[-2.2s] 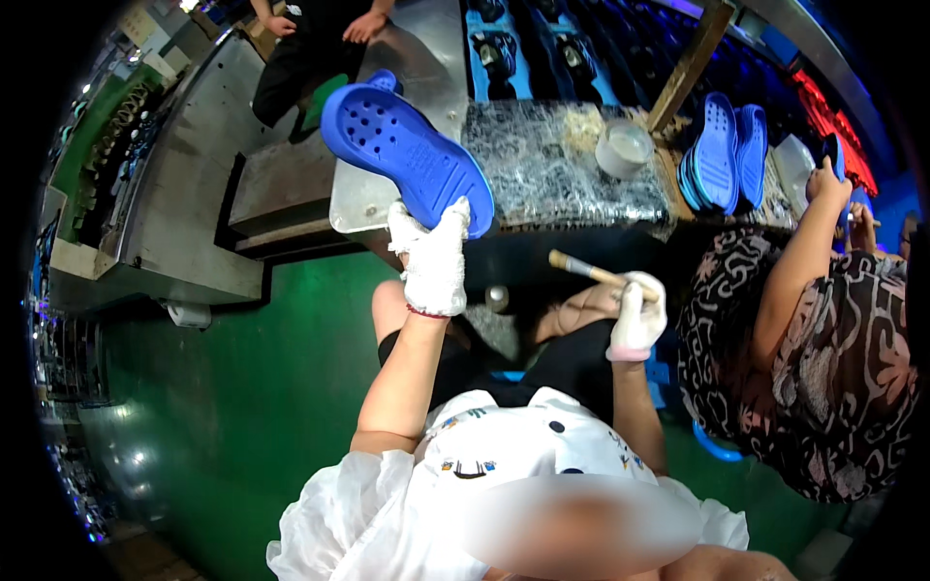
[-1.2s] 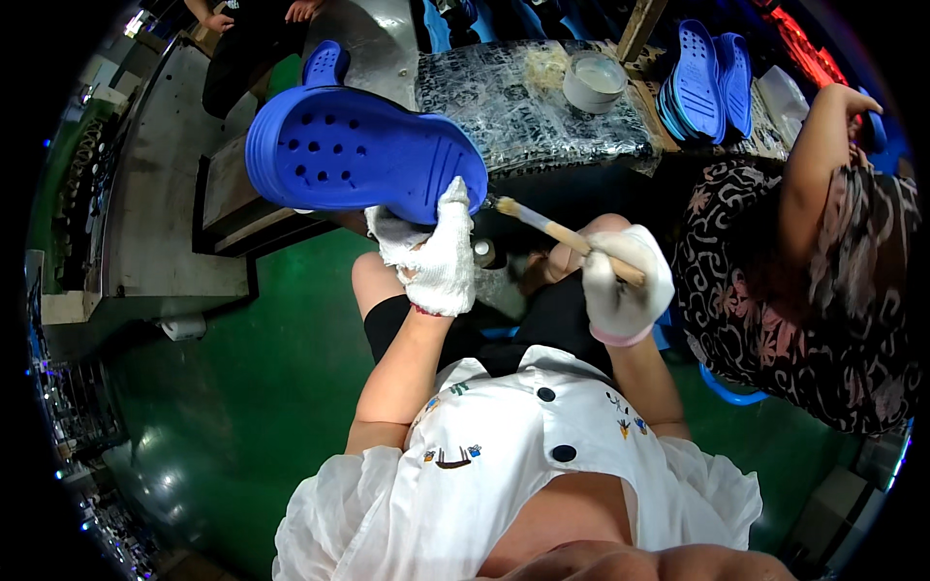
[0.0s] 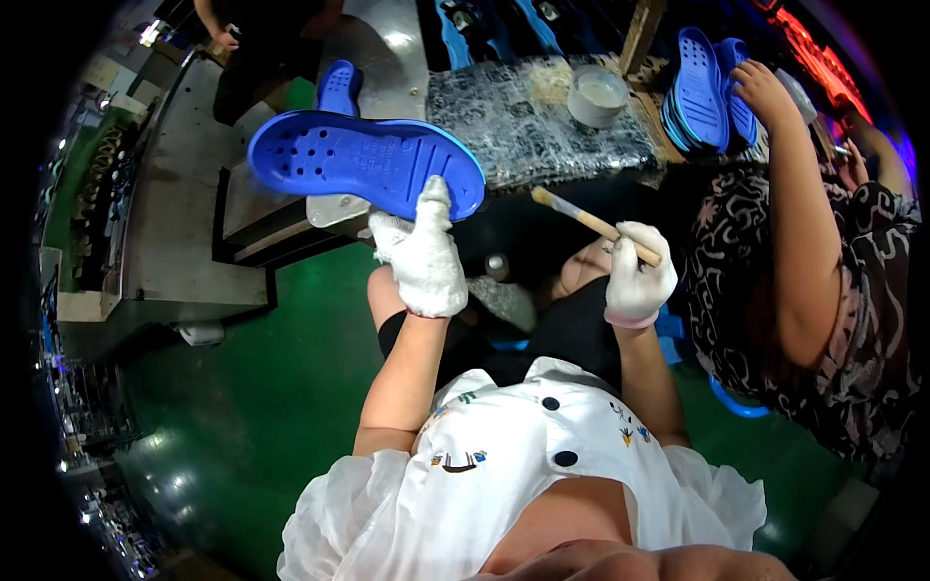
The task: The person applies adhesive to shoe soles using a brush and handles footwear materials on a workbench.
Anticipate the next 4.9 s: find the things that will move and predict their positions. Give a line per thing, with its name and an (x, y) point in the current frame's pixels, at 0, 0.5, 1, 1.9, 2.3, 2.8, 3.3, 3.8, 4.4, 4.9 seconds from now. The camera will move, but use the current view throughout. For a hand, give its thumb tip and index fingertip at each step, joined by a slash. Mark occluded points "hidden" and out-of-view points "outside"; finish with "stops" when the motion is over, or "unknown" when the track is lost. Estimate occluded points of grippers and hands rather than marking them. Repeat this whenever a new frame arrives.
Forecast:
blue shoe sole stack: (369, 163) (453, 92) (723, 80) (702, 90) stops
blue shoe sole stack: (339, 90) (339, 90) (339, 90) (341, 90) (341, 138) (348, 189) (326, 186) (343, 200) (358, 196) (356, 198)
wooden glue brush: (596, 225) (569, 252) (558, 257) (562, 260) (562, 256) (554, 264) (563, 218) (524, 237) (538, 241) (543, 252)
left hand: (433, 181)/(406, 173) (466, 115)/(495, 138) (736, 131)/(722, 125) (381, 114)/(345, 103) (381, 186)/(364, 186) (374, 229)/(379, 226) (408, 203)/(378, 200) (440, 217)/(402, 201) (453, 212)/(422, 199) (451, 212)/(423, 200)
right hand: (618, 236)/(623, 226) (580, 247)/(582, 244) (574, 247)/(575, 246) (579, 246)/(580, 246) (578, 244)/(579, 243) (569, 251)/(572, 250) (611, 239)/(606, 215) (551, 250)/(551, 239) (565, 254)/(563, 245) (565, 269)/(569, 252)

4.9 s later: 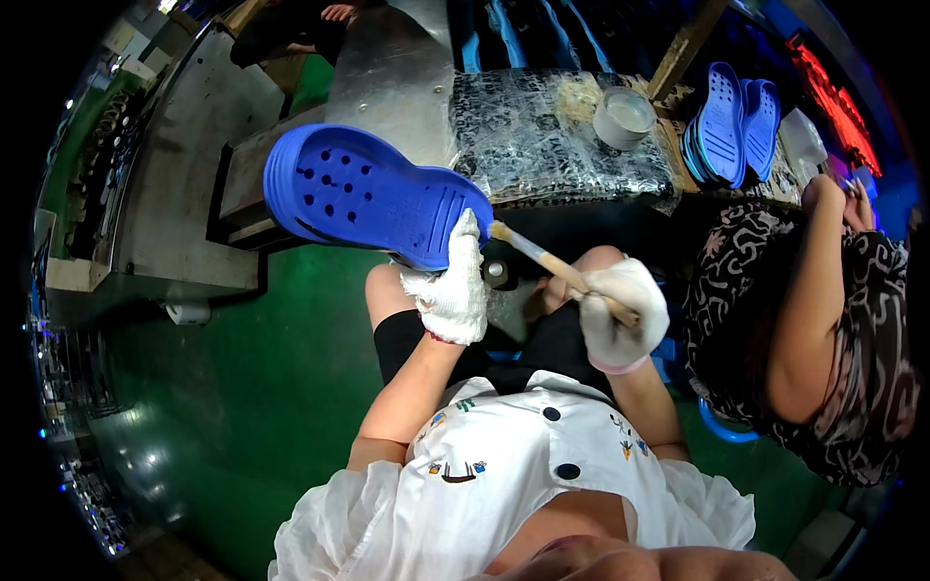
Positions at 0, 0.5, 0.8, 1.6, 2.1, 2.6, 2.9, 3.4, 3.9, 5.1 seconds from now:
blue shoe sole stack: (378, 196) (383, 199) (398, 196) (605, 144) (726, 112) (730, 118) (722, 117) (716, 126) stops
wooden glue brush: (562, 270) (572, 270) (572, 263) hidden hidden hidden hidden (546, 275) (544, 277) (466, 204)
left hand: (469, 220)/(440, 204) (470, 222)/(441, 204) (485, 224)/(465, 206) (605, 230)/(581, 202) (728, 158)/(692, 105) (726, 165)/(703, 115) (717, 177)/(701, 135) (608, 72)/(591, 73) (616, 108)/(594, 91) (485, 191)/(505, 199)
right hand: (580, 288)/(589, 273) (592, 286)/(603, 274) (589, 282)/(600, 267) (574, 274)/(574, 272) (563, 272)/(564, 270) (560, 271)/(564, 271) (559, 269)/(563, 270) (559, 266)/(559, 266) (562, 267)/(559, 267) (545, 247)/(550, 202)

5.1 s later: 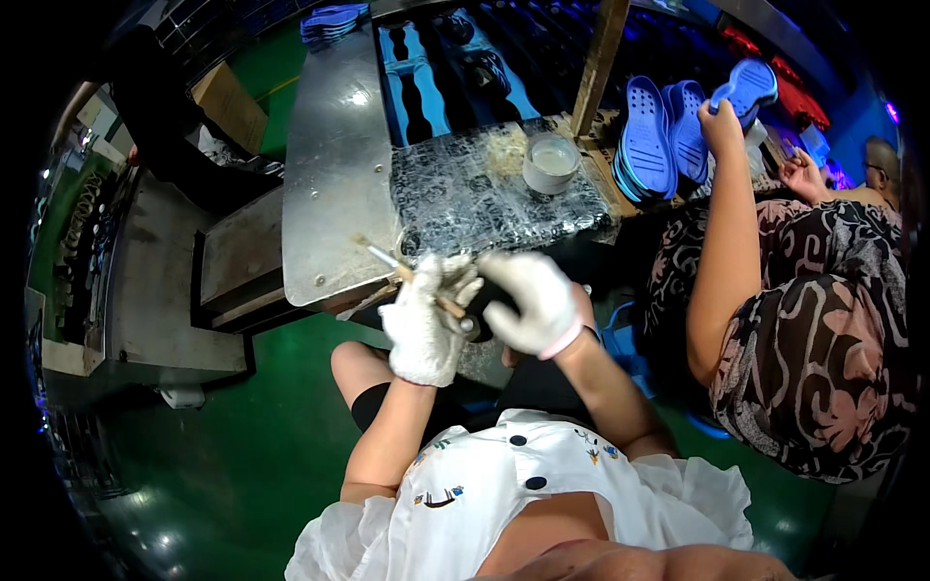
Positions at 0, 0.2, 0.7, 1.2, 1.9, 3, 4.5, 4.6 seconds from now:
wooden glue brush: (413, 277) (322, 317) (313, 369) (326, 363) (330, 360) stops
roll of clear tape: (551, 164) (548, 161) (549, 154) (556, 149) (570, 98) (327, 221) stops
small plastic glue cup: (552, 157) (552, 157) (552, 157) (552, 157) (552, 157) (553, 156) (364, 163) (363, 164)
left hand: (427, 262)/(448, 265) (346, 301)/(358, 296) (327, 352)/(340, 347) (340, 351)/(349, 345) (346, 348)/(355, 344) (351, 348)/(361, 347) stops
right hand: (494, 304)/(489, 262) (537, 180)/(573, 129) (534, 167)/(571, 121) (547, 151)/(585, 113) (563, 101)/(614, 58) (545, 145)/(557, 111) (380, 178)/(359, 150) (378, 179)/(358, 152)

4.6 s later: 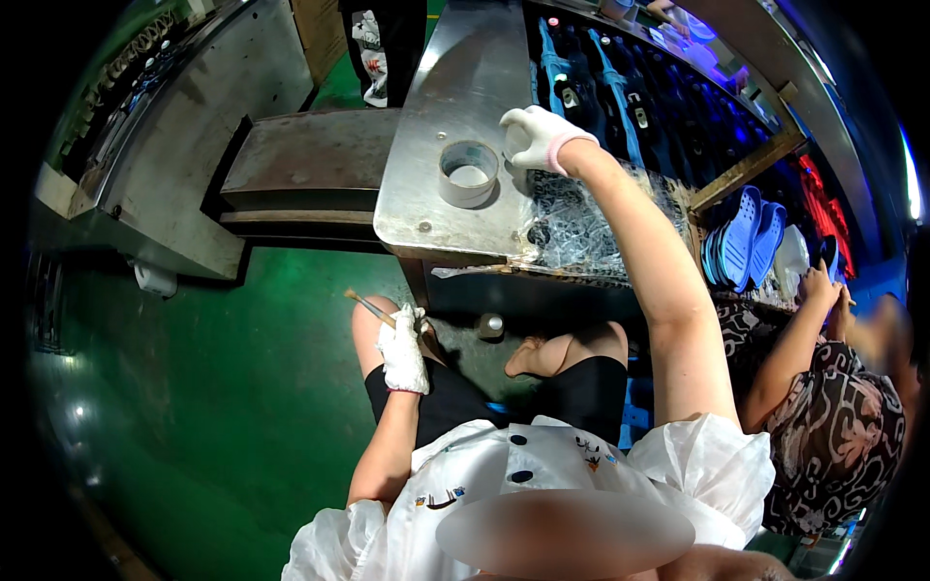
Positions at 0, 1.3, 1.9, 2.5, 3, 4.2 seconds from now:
tape-covered black mat: (589, 225) (589, 225) (604, 226) (609, 211) (602, 202) (612, 174)
right hand: (518, 161)/(506, 126) (548, 294)/(547, 270) (549, 286)/(548, 273) (572, 243)/(574, 234) (618, 194)/(627, 192) (654, 124)/(656, 123)

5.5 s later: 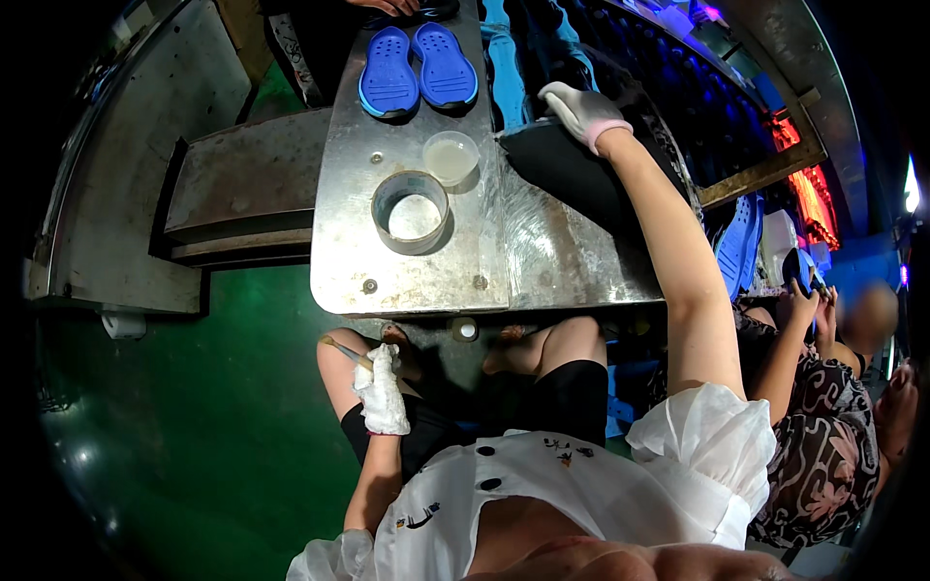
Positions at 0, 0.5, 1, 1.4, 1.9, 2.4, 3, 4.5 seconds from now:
wooden glue brush: (357, 357) (357, 362) (359, 361) (362, 359) (359, 365) (361, 363) (360, 360) (391, 345)
tape-covered black mat: (589, 174) (618, 172) (625, 180) (627, 180) (658, 189) (679, 198) (677, 205) (647, 273)
left hand: (382, 353)/(391, 351) (381, 353)/(390, 352) (383, 353)/(394, 351) (386, 353)/(395, 353) (388, 357)/(396, 356) (387, 357)/(396, 354) (383, 351)/(394, 349) (417, 352)/(424, 359)
right hand: (542, 106)/(544, 99) (501, 144)/(516, 138) (513, 132)/(528, 131) (506, 131)/(518, 135) (552, 101)/(563, 111) (606, 83)/(623, 95) (627, 124)/(637, 123) (693, 242)/(698, 243)

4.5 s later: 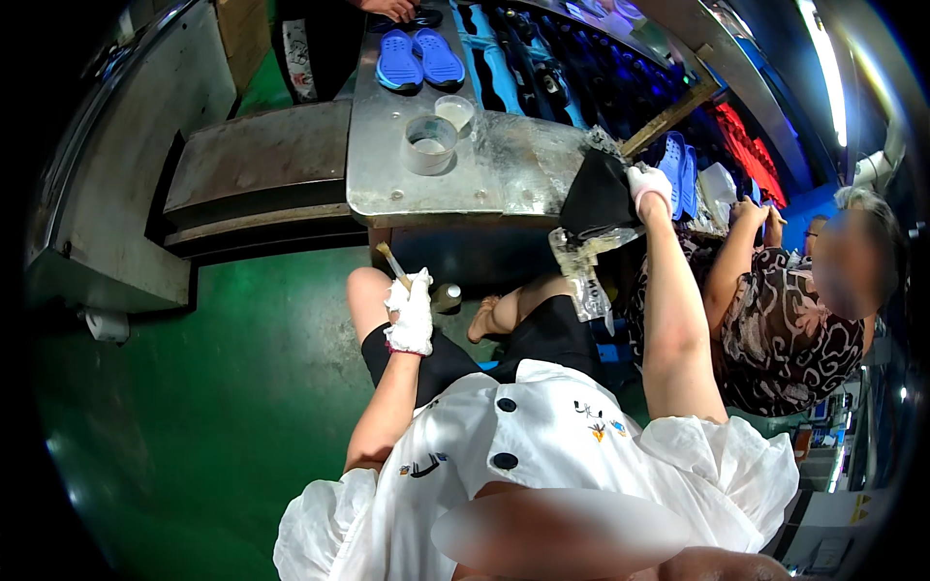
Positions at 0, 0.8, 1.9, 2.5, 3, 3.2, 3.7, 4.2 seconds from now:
wooden glue brush: (400, 272) (406, 301) (403, 327) (401, 328) (405, 314) (425, 309) (546, 232) (535, 225)
tape-covered black mat: (600, 200) (587, 222) (587, 236) (592, 243) (591, 242) (598, 245) (604, 256) (605, 266)
left hand: (423, 275)/(429, 283) (427, 302)/(427, 317) (424, 329)/(428, 343) (425, 328)/(426, 347) (427, 319)/(431, 331) (455, 314)/(459, 321) (566, 248)/(561, 248) (545, 244)/(549, 238)
right hand: (630, 168)/(635, 174) (636, 215)/(625, 221) (632, 248)/(621, 244) (628, 255)/(619, 252) (628, 273)/(620, 269) (633, 285)/(623, 280) (632, 309)/(623, 297) (632, 332)/(622, 316)

